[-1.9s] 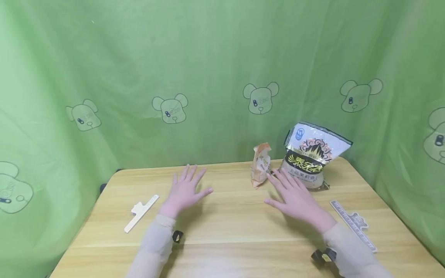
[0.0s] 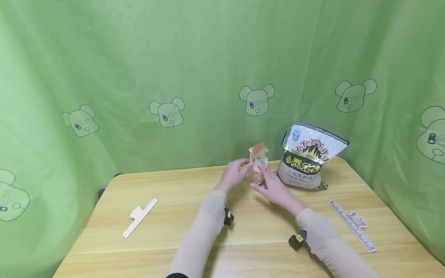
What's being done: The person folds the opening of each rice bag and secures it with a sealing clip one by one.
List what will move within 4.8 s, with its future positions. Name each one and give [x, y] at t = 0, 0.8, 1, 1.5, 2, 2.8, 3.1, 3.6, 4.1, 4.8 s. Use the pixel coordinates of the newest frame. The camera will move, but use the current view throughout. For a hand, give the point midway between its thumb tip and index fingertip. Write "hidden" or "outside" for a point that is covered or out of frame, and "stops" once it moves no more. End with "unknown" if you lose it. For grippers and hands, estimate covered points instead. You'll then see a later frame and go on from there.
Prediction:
small orange and white rice bag: [258, 164] [249, 165] [247, 166] [242, 171] [231, 177] [218, 187] [213, 190] [207, 195] [202, 200] [202, 200]
left hand: [261, 161] [250, 160] [247, 161] [240, 165] [229, 170] [215, 178] [210, 180] [203, 186] [198, 190] [197, 191]
right hand: [267, 174] [262, 179] [263, 177] [261, 176] [254, 183] [242, 195] [238, 199] unknown

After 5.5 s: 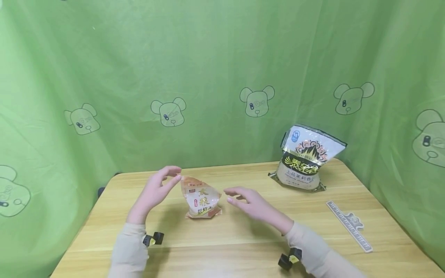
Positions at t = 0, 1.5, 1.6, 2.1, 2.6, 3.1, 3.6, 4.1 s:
left hand: [192, 172] [215, 177] [215, 177] [212, 178] [212, 179] stops
right hand: [236, 193] [223, 186] [222, 186] [220, 187] [216, 187] [215, 186] [228, 191] [232, 193]

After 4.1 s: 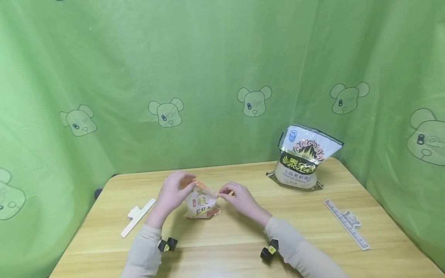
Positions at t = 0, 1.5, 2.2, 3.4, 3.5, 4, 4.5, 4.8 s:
right hand: [231, 193] [298, 189] [325, 193] [349, 212] [351, 214] [353, 213] [352, 208] [351, 208]

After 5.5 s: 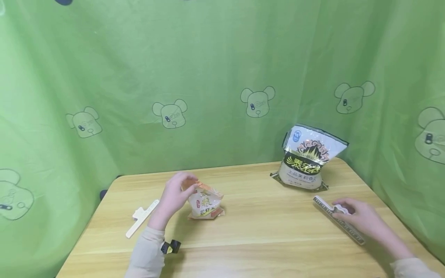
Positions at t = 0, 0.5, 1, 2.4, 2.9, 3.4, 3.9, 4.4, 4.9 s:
gray patterned sealing clip: [339, 218] [325, 214] [315, 208] [271, 195] [260, 193] [249, 196] [241, 197] [234, 197] [228, 196]
right hand: [341, 206] [327, 203] [319, 199] [281, 193] [271, 192] [260, 193] [253, 194] [247, 194] [242, 193]

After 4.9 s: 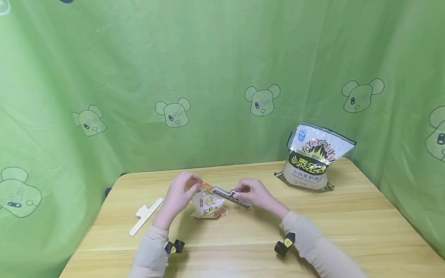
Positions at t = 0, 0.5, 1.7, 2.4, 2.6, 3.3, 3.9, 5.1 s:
gray patterned sealing clip: [232, 196] [227, 194] [218, 192] [216, 192] [215, 192] [211, 191] stops
left hand: [212, 181] [212, 182] [211, 182] [204, 176] stops
right hand: [245, 193] [241, 191] [234, 188] [233, 187] [232, 187] [228, 185] [226, 184] [227, 181]

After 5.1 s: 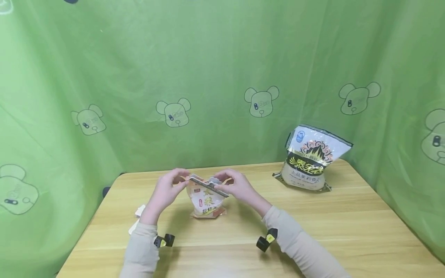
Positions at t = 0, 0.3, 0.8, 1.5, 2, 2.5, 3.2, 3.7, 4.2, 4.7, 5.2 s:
left hand: [201, 177] [203, 176] [209, 175] [226, 169] [249, 166] [265, 163] [277, 160] [288, 156] [294, 154] [300, 154] [304, 157]
right hand: [226, 181] [230, 179] [239, 177] [258, 175] [277, 172] [300, 167] [322, 160] [333, 160] [332, 162] stops

